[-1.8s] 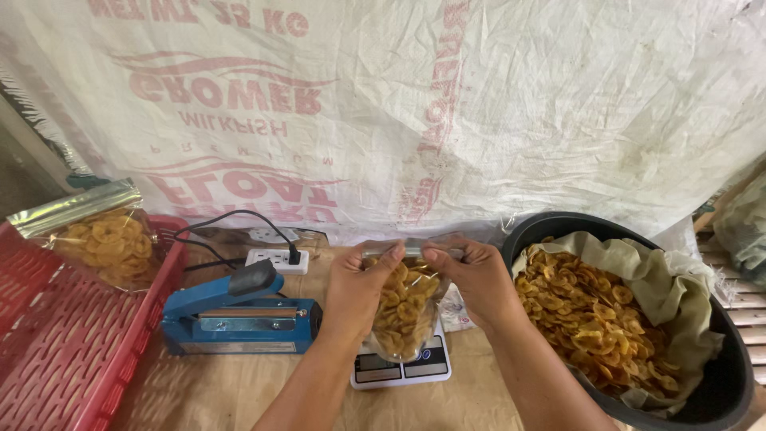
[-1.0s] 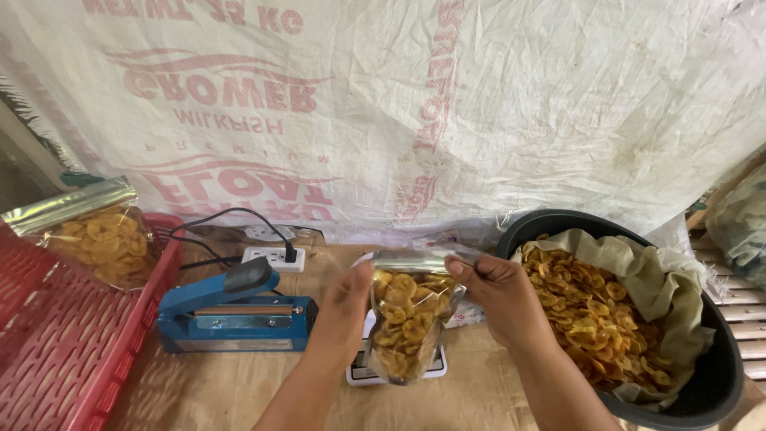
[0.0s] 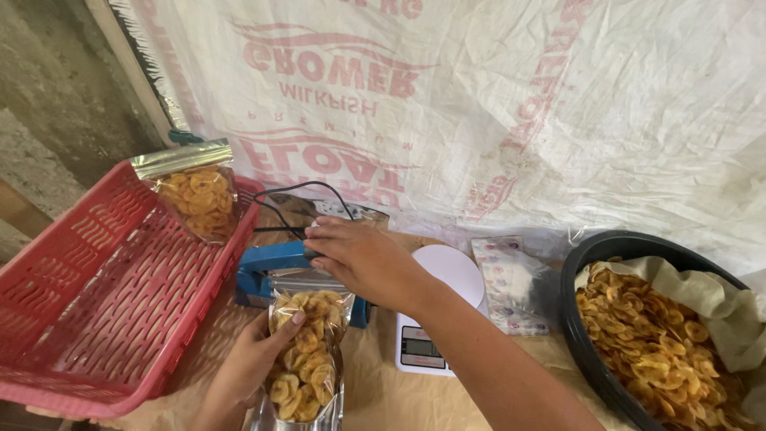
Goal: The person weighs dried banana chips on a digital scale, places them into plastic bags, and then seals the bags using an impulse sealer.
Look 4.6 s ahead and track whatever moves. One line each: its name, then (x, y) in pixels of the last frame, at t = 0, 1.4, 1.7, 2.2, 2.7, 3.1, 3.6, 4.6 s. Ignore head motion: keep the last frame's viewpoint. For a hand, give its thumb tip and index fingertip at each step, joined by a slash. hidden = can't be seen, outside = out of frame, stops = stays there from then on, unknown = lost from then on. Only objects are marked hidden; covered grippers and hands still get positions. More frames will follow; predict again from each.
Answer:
filled pouch of banana chips: (305, 357) (297, 352) (296, 350) (295, 348) (297, 347) (299, 348) (300, 352) (346, 354)
left hand: (298, 314)/(305, 314) (295, 309)/(303, 313) (293, 313)/(298, 315) (285, 315)/(287, 322) (257, 301)/(277, 304) (273, 327)/(292, 319) (295, 348)/(299, 331) (339, 394)/(343, 350)
right hand: (315, 266)/(304, 241) (354, 278)/(332, 257) (359, 279)/(334, 257) (345, 275)/(332, 256) (349, 270)/(336, 257) (349, 270)/(335, 259) (354, 269)/(334, 262) (381, 306)/(370, 323)

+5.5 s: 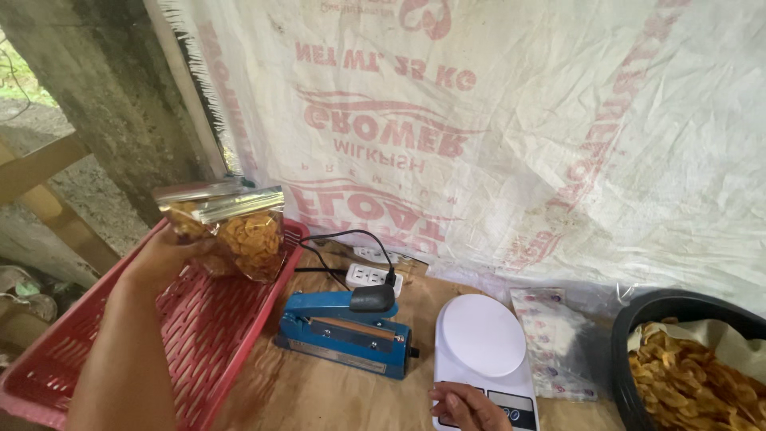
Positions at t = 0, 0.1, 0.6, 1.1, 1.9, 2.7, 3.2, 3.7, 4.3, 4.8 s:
filled pouch of banana chips: (199, 223) (202, 221) (210, 206) (210, 214) (213, 245) stops
filled pouch of banana chips: (249, 235) (249, 235) (249, 235) (259, 221) (260, 248) stops
empty silver zip pouch: hidden hidden hidden hidden (419, 229) (563, 385) (521, 411) (513, 396) (532, 407) (539, 398)
left hand: (208, 245)/(202, 230) (213, 243)/(212, 223) (227, 279)/(186, 235) (245, 253)/(208, 228) (224, 269)/(196, 244) (492, 350)/(487, 325) (510, 372)/(506, 363) (515, 352)/(518, 342) (517, 374)/(518, 359) (511, 364)/(517, 354)
right hand: (452, 396)/(441, 389) (447, 400)/(436, 387) (452, 404)/(441, 392) (434, 275)/(439, 252) (482, 230)/(481, 223) (645, 382)/(629, 376) (591, 357)/(583, 324) (536, 351)/(521, 331) (552, 357)/(545, 348) (577, 368)/(577, 353)

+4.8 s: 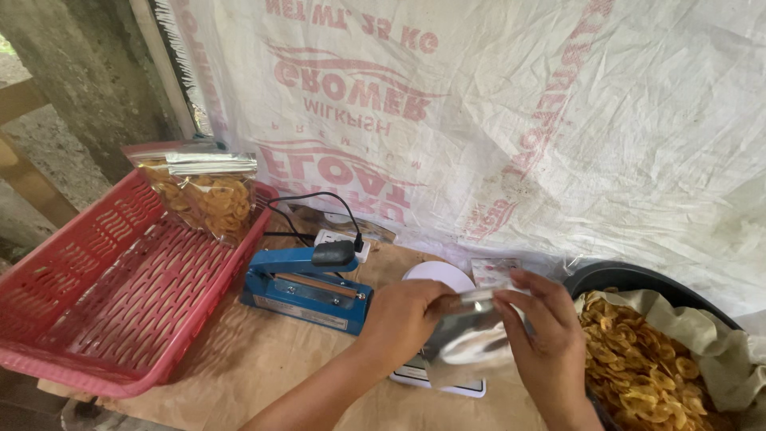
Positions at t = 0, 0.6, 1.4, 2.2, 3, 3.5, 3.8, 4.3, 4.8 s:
empty silver zip pouch: (469, 335) (459, 309) (447, 311) (450, 304) (479, 308) (494, 312) (485, 311) (465, 324) (482, 318)
left hand: (447, 306)/(454, 298) (468, 322)/(474, 329) (471, 333)/(467, 337) (470, 330)/(468, 332) (487, 343)/(467, 322) (425, 310)/(425, 305) (456, 332)/(444, 331) (477, 380)/(465, 365) (434, 352)/(451, 324)
right hand: (504, 310)/(505, 296) (481, 340)/(481, 310) (485, 340)/(480, 329) (499, 313)/(502, 303) (503, 340)/(506, 325) (534, 342)/(542, 333) (478, 362)/(480, 337) (490, 370)/(490, 364) (493, 357)/(493, 342)

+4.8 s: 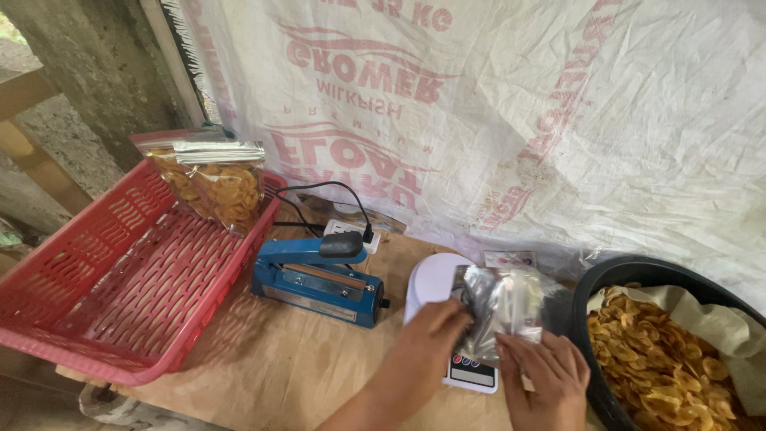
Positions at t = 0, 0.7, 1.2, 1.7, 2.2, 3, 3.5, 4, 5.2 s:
empty silver zip pouch: (497, 311) (490, 310) (495, 314) (501, 308) (487, 290) (476, 292) (478, 289) (483, 290) (534, 257)
left hand: (446, 346)/(464, 318) (428, 296)/(423, 290) (429, 294)/(427, 274) (431, 291)/(433, 283) (542, 341)/(551, 255) (536, 327)/(537, 262) (525, 319)/(525, 261) (528, 319)/(521, 258) (575, 287)/(554, 200)
right hand: (508, 352)/(508, 336) (527, 343)/(533, 345) (543, 351)/(540, 337) (556, 349)/(546, 313) (541, 327)/(537, 310) (565, 324)/(544, 310) (637, 348)/(632, 341) (596, 293)/(589, 275) (663, 339)/(651, 327)

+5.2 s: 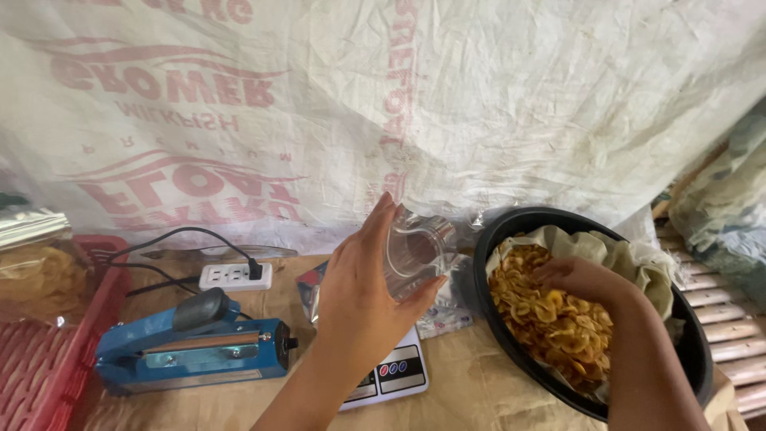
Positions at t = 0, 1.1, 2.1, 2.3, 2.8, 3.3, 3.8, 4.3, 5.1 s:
empty silver zip pouch: (389, 266) (401, 281) (402, 285) (402, 283) (399, 285) (395, 272) (397, 274) (398, 280) (401, 274)
banana chip: hidden hidden (555, 267) (558, 260) (529, 250) hidden hidden hidden hidden
banana chip: hidden hidden hidden hidden hidden hidden (599, 281) (584, 265) hidden
left hand: (437, 282)/(389, 204) (454, 294)/(423, 224) (462, 298)/(434, 227) (461, 298)/(432, 228) (461, 301)/(433, 231) (446, 283)/(412, 216) (449, 282)/(415, 216) stops
right hand: (541, 286)/(531, 277) (474, 251)/(466, 234) (571, 260)/(550, 254) (572, 259)/(549, 248) (538, 248)/(524, 236) (558, 234)/(555, 226) (602, 281)/(605, 278) (587, 270)/(593, 266) (555, 335)/(554, 320)

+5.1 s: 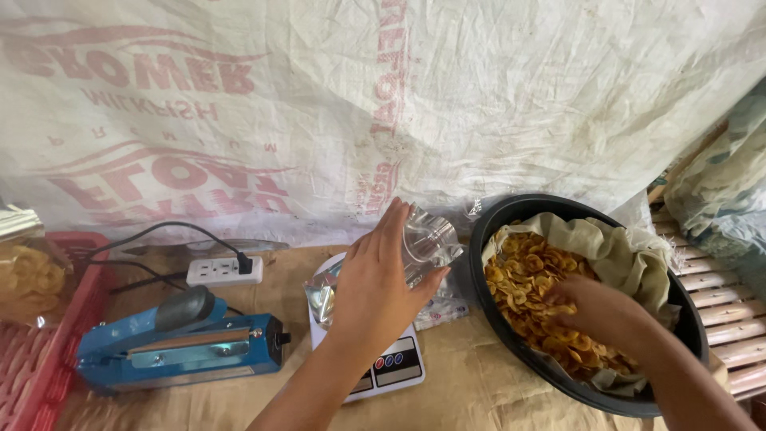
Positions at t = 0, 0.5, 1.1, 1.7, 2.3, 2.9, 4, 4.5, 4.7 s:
banana chip: hidden (558, 288) (463, 233) hidden hidden hidden hidden hidden hidden
left hand: (441, 272)/(402, 204) (439, 276)/(402, 209) (452, 283)/(422, 215) (443, 275)/(404, 207) (439, 273)/(399, 206) (440, 266)/(400, 199) (437, 261)/(396, 192) (440, 265)/(399, 198) (440, 265)/(402, 198)
right hand: (545, 316)/(543, 301) (567, 288)/(565, 286) (485, 234)/(473, 228) (496, 231)/(489, 221) (568, 298)/(565, 293) (553, 331)/(545, 325) (515, 313)/(517, 320) (558, 263)/(547, 253) (569, 260)/(558, 257)

